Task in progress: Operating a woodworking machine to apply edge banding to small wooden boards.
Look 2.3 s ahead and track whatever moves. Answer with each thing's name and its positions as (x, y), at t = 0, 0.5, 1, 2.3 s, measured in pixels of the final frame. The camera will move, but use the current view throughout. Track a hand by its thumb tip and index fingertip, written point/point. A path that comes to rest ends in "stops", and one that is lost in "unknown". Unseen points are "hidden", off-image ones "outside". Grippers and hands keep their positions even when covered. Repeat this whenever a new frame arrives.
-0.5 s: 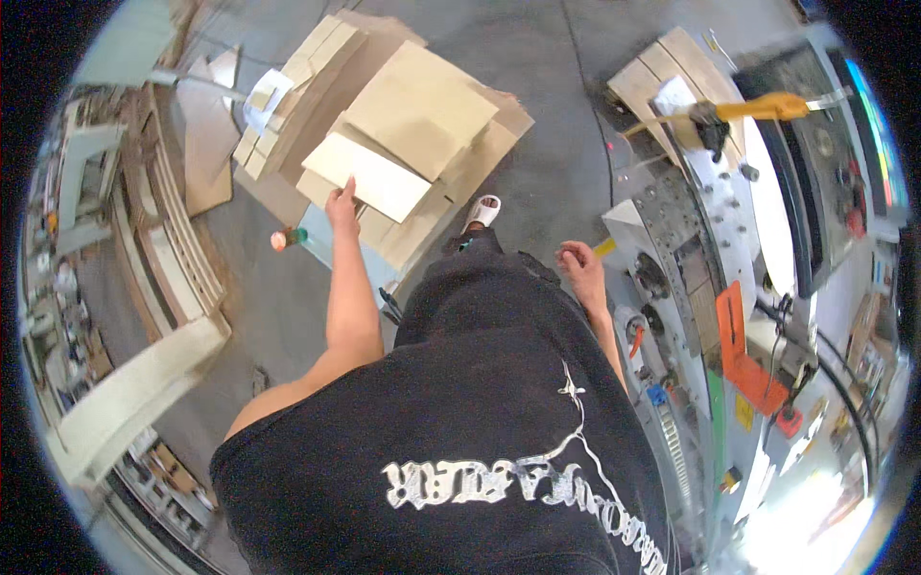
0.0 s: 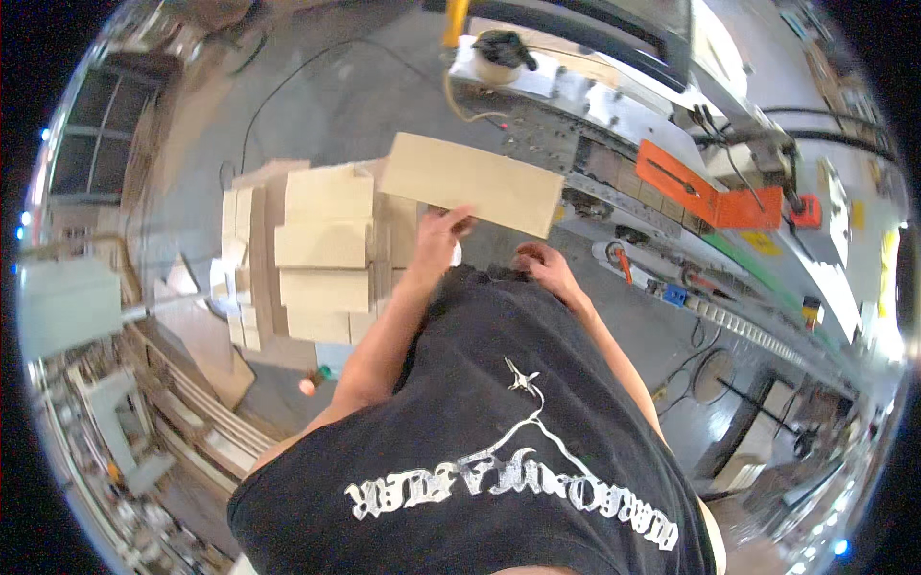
small rectangular light wooden board: (472, 184) (572, 150) (599, 164) hidden
left hand: (469, 222)/(473, 212) (537, 169)/(532, 169) (543, 180)/(532, 156) (303, 277)/(283, 283)
right hand: (525, 261)/(523, 253) (582, 198)/(580, 186) (629, 205)/(620, 195) (564, 224)/(560, 222)

